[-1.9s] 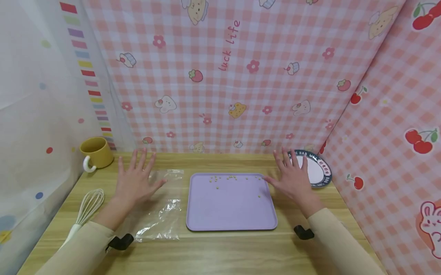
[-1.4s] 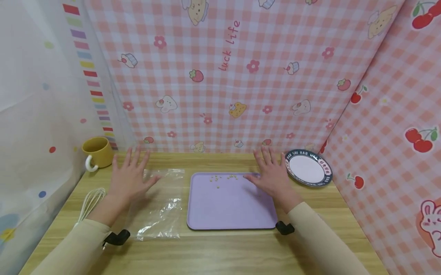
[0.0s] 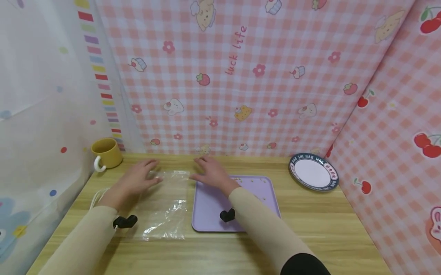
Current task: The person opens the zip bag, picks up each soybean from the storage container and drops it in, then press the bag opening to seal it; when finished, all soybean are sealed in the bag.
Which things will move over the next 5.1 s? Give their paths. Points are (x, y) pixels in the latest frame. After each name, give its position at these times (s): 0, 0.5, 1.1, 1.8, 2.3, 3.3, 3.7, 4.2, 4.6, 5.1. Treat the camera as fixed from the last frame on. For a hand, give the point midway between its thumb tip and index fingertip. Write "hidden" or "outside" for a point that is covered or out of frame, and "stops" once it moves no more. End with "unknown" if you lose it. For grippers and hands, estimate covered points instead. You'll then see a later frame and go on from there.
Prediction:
clear plastic zip bag: (163, 205) (163, 205) (163, 205) (163, 207) (164, 205) (164, 212) (164, 214) (165, 214) stops
left hand: (163, 168) (166, 170) (167, 173) (166, 172) (163, 168) (167, 175) (168, 175) (169, 176) (170, 178) (172, 180)
right hand: (193, 166) (185, 170) (182, 173) (183, 172) (181, 169) (184, 174) (185, 175) (185, 175) (185, 176) (181, 177)

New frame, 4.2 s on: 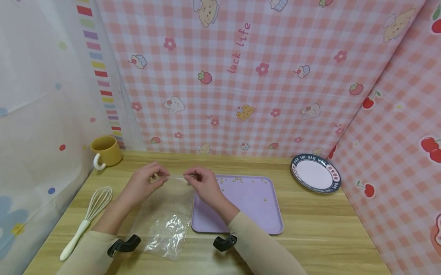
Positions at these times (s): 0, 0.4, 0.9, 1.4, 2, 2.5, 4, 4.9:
clear plastic zip bag: (164, 215) (165, 216) (165, 218) (164, 221) (164, 223) (165, 225) (159, 217) (159, 206)
left hand: (169, 176) (170, 177) (172, 180) (176, 182) (176, 183) (177, 188) (179, 185) (185, 180)
right hand: (185, 175) (186, 176) (181, 177) (181, 181) (181, 182) (182, 183) (189, 179) (191, 180)

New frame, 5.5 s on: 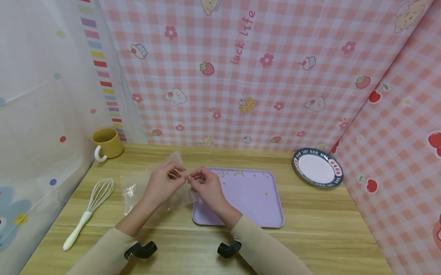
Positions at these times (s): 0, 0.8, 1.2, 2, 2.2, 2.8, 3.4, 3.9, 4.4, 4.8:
clear plastic zip bag: (156, 189) (159, 183) (159, 183) (162, 185) (162, 184) (163, 183) (165, 181) (168, 180) stops
left hand: (187, 172) (187, 175) (189, 176) (183, 174) (184, 175) (185, 178) (180, 177) stops

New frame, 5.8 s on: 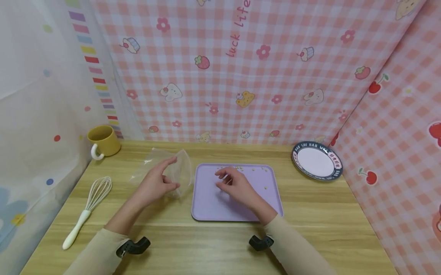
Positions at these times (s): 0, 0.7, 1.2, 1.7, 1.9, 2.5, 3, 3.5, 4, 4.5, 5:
small yellow soybean: (265, 188) (265, 188) (265, 188) (265, 188) (265, 187) (257, 183) (229, 174) (198, 166) (186, 164) hidden hidden
right hand: (215, 177) (260, 183) (263, 185) (262, 186) (262, 186) (255, 181) (228, 173) (199, 165) (188, 163) stops

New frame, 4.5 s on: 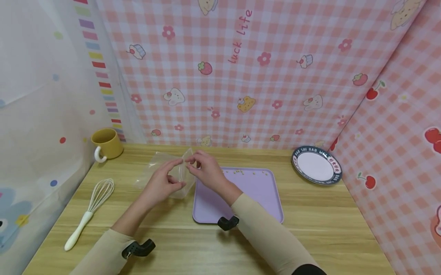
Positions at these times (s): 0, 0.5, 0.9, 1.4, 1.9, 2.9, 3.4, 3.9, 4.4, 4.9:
small yellow soybean: (266, 174) (266, 174) (266, 174) (266, 174) (266, 174) (267, 174) (267, 175) (258, 175) (232, 175) (204, 172)
right hand: (187, 163) (190, 163) (211, 163) (247, 166) (262, 170) (264, 172) (264, 173) (256, 175) (232, 174) (205, 171)

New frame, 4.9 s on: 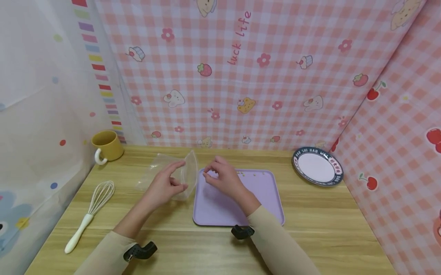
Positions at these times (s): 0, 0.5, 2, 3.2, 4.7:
small yellow soybean: (204, 173) (190, 171) hidden hidden hidden
small yellow soybean: (263, 174) (263, 174) (263, 174) (263, 174) (253, 178)
right hand: (205, 172) (192, 170) (206, 168) (261, 173) (252, 176)

